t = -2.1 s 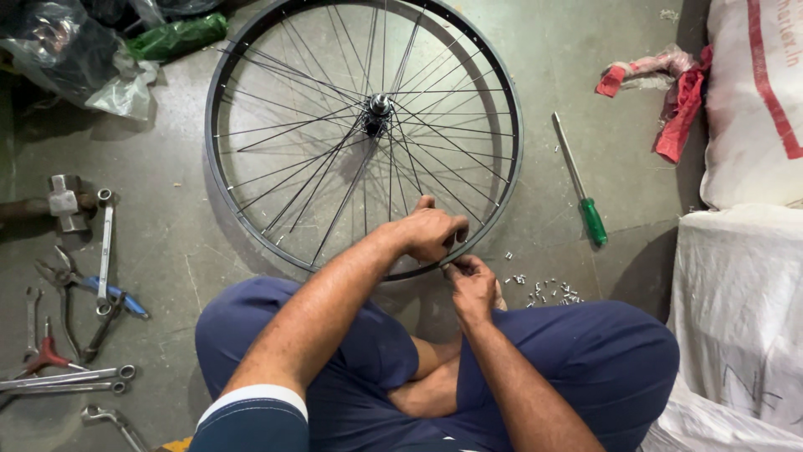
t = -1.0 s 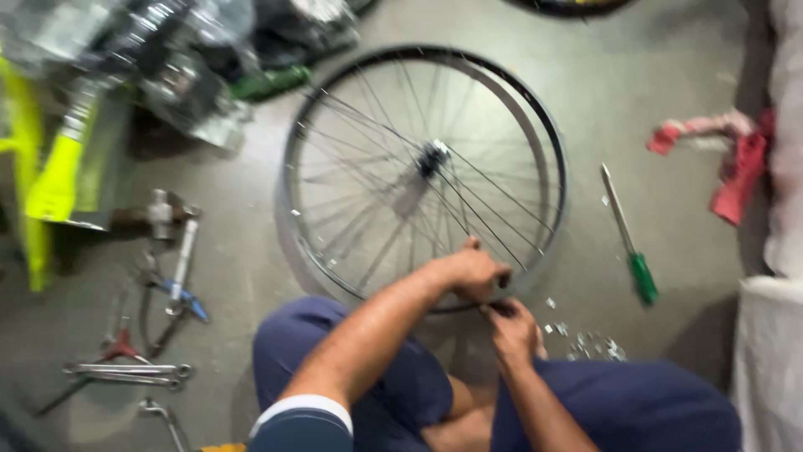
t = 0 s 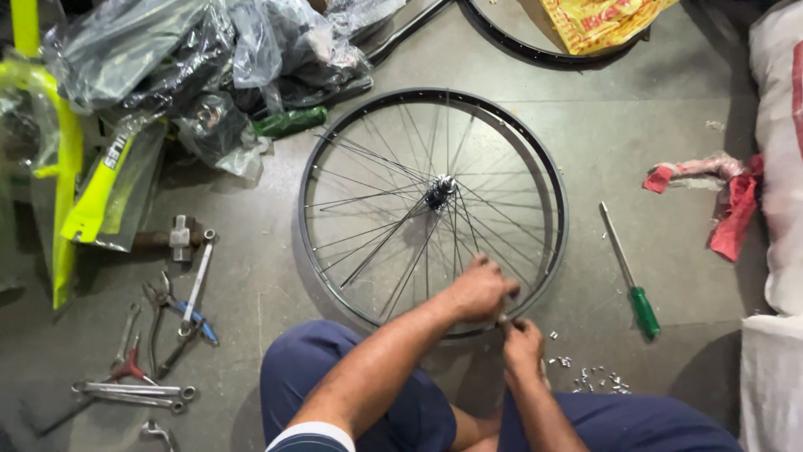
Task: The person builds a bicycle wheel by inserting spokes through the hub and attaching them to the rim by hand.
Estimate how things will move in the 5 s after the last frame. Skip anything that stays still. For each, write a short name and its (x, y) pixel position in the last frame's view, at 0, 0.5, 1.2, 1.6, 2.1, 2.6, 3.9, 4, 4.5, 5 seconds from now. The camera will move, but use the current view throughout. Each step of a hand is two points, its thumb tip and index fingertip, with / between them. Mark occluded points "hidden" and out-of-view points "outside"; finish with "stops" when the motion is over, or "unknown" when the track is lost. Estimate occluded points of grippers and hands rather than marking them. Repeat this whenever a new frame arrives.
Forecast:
left hand: (501, 304)/(512, 295) (437, 247)/(431, 224) (430, 239)/(427, 243) (430, 242)/(428, 245) (433, 247)/(427, 255) (477, 268)/(480, 266) (482, 300)/(469, 287) (482, 298)/(470, 293) (503, 291)/(491, 291) (508, 287)/(491, 284)
right hand: (504, 323)/(504, 322) (484, 303)/(490, 304) (476, 310)/(481, 307) (470, 314)/(474, 309) (469, 316)/(473, 312) (458, 328)/(474, 309) (557, 316)/(553, 315) (556, 331)/(550, 330) (527, 343)/(528, 338) (525, 325)/(526, 323)

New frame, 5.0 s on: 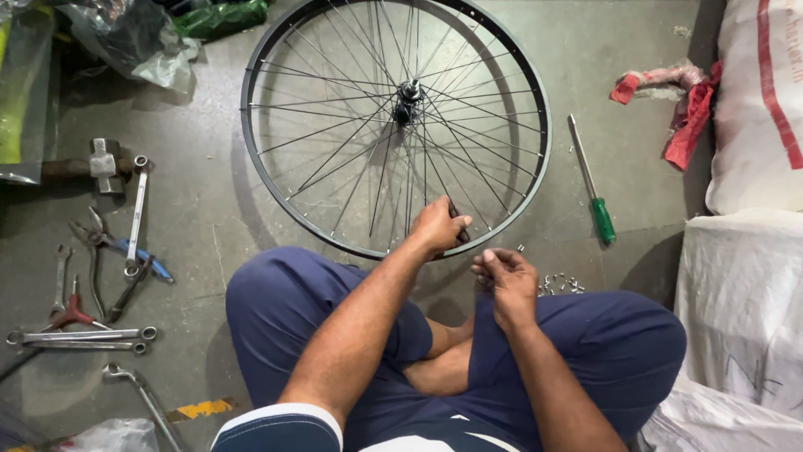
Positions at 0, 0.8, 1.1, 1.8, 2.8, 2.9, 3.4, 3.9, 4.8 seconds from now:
left hand: (470, 219)/(452, 216) (474, 225)/(456, 221) (474, 224)/(457, 220) (476, 227)/(458, 221) (465, 247)/(475, 237) (468, 249)/(479, 238) (473, 235)/(481, 231) stops
right hand: (487, 256)/(488, 253) (474, 253)/(478, 247) stops

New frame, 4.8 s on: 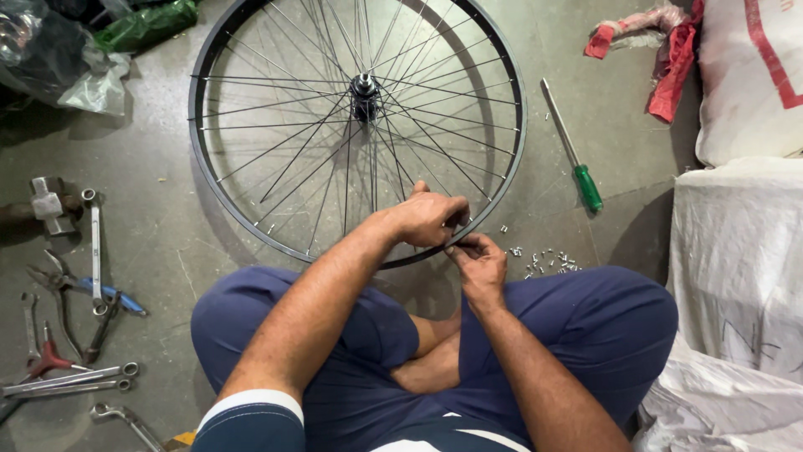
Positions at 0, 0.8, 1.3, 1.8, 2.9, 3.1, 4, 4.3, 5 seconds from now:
black spoked bicycle wheel: (363, 105) (361, 104) (367, 113) (346, 116) (367, 101) (372, 107) (360, 119) (337, 126) (315, 140)
left hand: (445, 233)/(459, 219) (449, 233)/(452, 224) (418, 217)/(403, 208) (407, 237)/(394, 227) (348, 203)/(343, 199) (357, 205)/(349, 200) (382, 233)/(375, 234) (366, 232)/(360, 231) (382, 216)/(377, 215)
right hand: (449, 249)/(455, 240) (463, 242)/(462, 231) (452, 239)/(492, 208) (599, 324)/(627, 282) (514, 296)/(521, 278) (484, 327)/(491, 305) (468, 315)/(472, 292) (484, 281)/(489, 261) (529, 266)/(536, 252)

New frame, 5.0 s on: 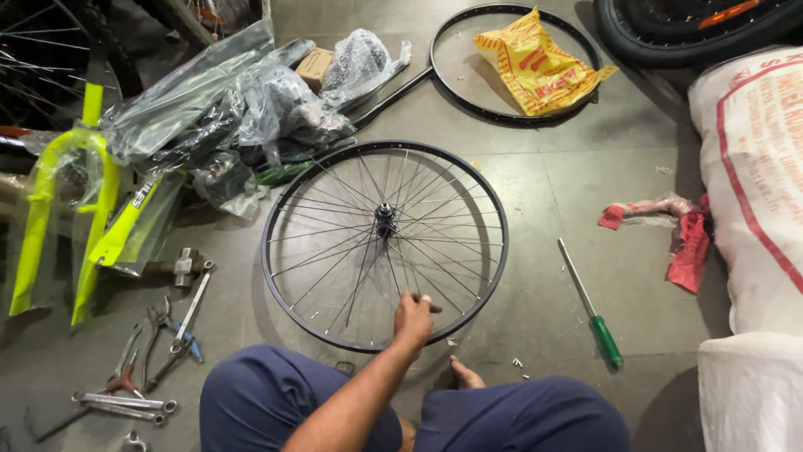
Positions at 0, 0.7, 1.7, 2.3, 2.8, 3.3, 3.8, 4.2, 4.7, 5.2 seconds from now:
black spoked bicycle wheel: (385, 232) (391, 229) (393, 226) (399, 220) (401, 221) (401, 221) (396, 222) (401, 225) (408, 230) (406, 237)
left hand: (420, 293)/(417, 294) (443, 318)/(436, 314) (461, 311)/(454, 306) (465, 300)/(456, 293) (468, 300)/(458, 291) (462, 303)/(455, 297) (464, 313)/(469, 298) (470, 320)/(480, 305) (474, 332)/(484, 314) (475, 326)/(486, 318)
right hand: (550, 378)/(560, 369) (591, 379)/(603, 376) (506, 325)/(504, 319) (482, 323)/(485, 320) (480, 327)/(484, 324) (481, 326)/(487, 320) (476, 332)/(482, 325) (480, 337)/(486, 331) (486, 349)/(490, 346) (515, 350)/(516, 345)

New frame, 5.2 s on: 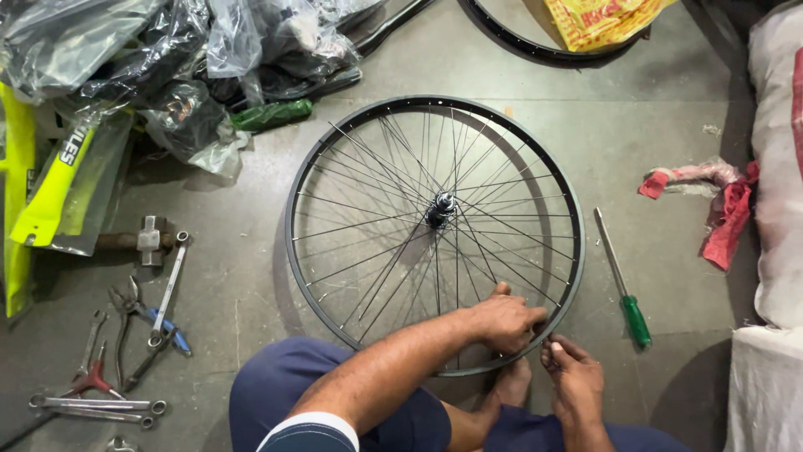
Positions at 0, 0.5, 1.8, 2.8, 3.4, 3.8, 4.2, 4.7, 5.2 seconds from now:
black spoked bicycle wheel: (438, 221) (437, 220) (441, 217) (444, 223) (447, 212) (453, 207) stops
left hand: (529, 335)/(539, 323) (527, 332)/(538, 325) (529, 332)/(535, 321) (449, 289)/(443, 286) (478, 327)/(463, 314) (521, 329)/(508, 322) stops
right hand: (556, 345)/(554, 337) (570, 336)/(568, 331) (562, 329)/(558, 330) (557, 329)/(560, 330) (527, 362)/(527, 355) (522, 357)/(526, 352) stops

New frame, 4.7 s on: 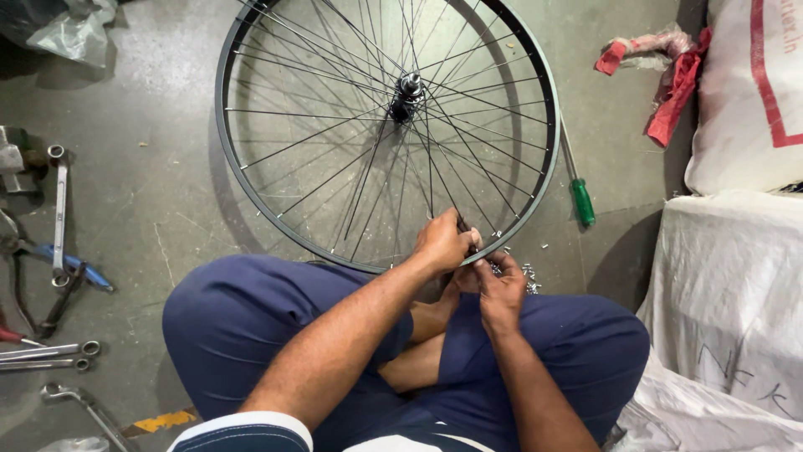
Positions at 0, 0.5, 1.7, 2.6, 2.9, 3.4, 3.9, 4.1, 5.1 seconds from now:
left hand: (476, 235)/(459, 229) (478, 238)/(462, 229) (476, 245)/(486, 229) (473, 254)/(486, 238) (479, 247)/(482, 239) (477, 246)/(482, 240) (455, 203)/(430, 172) (441, 222)/(428, 216) (484, 223)/(469, 214)
right hand: (479, 260)/(483, 254) (480, 260)/(486, 258) (477, 259)/(486, 259) (477, 261)/(483, 260) (492, 267)/(494, 256) (497, 257)/(497, 252) (497, 245)/(496, 245) (499, 240)/(500, 242) (499, 252)/(502, 244)

